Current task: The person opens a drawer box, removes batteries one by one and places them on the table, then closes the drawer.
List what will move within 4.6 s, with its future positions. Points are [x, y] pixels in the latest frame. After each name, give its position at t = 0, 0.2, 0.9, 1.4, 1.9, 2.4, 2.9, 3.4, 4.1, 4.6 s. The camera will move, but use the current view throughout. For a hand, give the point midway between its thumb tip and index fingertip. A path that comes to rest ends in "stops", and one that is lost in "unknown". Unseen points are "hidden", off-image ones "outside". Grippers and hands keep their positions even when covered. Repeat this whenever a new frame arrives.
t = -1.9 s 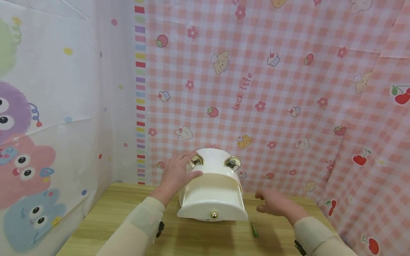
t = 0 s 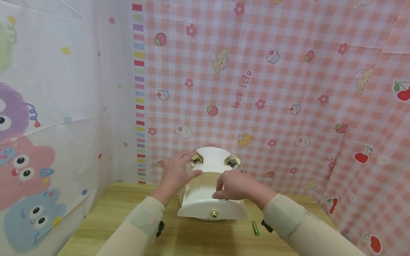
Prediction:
right hand: [215, 194] [219, 196] [220, 196] [215, 197] [211, 196] [210, 197] [205, 194] [207, 194] [208, 194] [210, 190]

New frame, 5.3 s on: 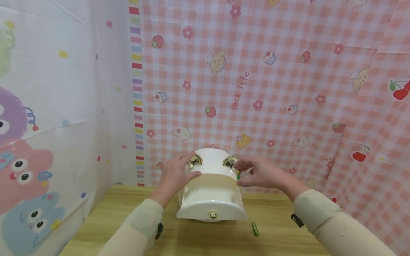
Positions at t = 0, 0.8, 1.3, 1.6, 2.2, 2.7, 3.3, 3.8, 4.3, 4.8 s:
green battery: [238, 175] [264, 187] [270, 196] [270, 203] [270, 212] [267, 219] [262, 225] [260, 227] stops
right hand: [233, 174] [257, 186] [262, 195] [262, 201] [263, 211] [260, 216] [257, 222] [256, 224] stops

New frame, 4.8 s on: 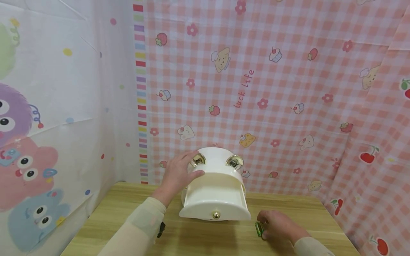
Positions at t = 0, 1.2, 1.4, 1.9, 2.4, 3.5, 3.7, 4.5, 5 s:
right hand: [258, 226] [257, 226] [257, 225] [255, 219] [250, 218] [230, 230] [226, 228] [216, 218] [214, 214]

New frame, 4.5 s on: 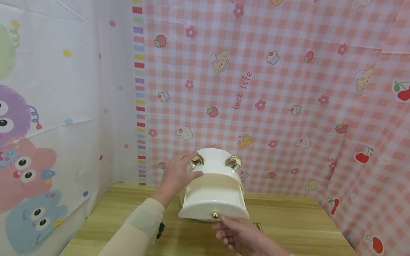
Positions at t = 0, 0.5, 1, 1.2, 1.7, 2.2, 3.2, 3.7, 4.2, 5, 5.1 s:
white arched drawer with gold knob: [213, 201] [213, 201] [213, 200] [213, 198] [213, 196] [212, 194] [212, 191] [213, 189] [213, 187] stops
right hand: [214, 218] [213, 214] [211, 211] [211, 210] [210, 207] [210, 205] [209, 199] [209, 196] [210, 192] [210, 187] [210, 186]

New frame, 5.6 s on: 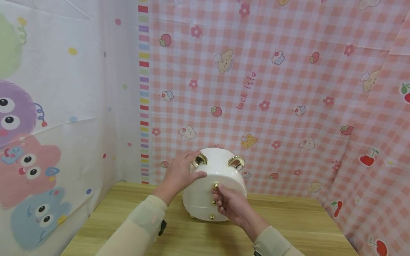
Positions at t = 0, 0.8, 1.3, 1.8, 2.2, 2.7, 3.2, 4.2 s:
right hand: [213, 185] [216, 189] [217, 197] [212, 200] [211, 198] [211, 199] [211, 200] [211, 203]

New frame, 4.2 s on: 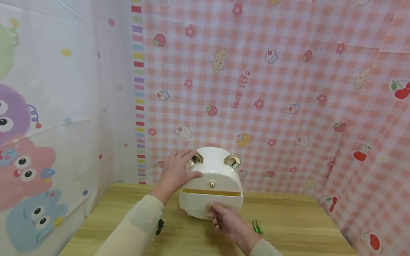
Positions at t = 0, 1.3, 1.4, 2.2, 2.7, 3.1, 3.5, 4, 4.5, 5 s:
white rectangular drawer with gold knob: [211, 203] [211, 204] [211, 204] [211, 207] [211, 208] [211, 210] [211, 211] stops
right hand: [207, 202] [207, 207] [207, 208] [208, 213] [208, 215] [208, 218] [208, 220] [208, 223] [208, 225] [205, 230]

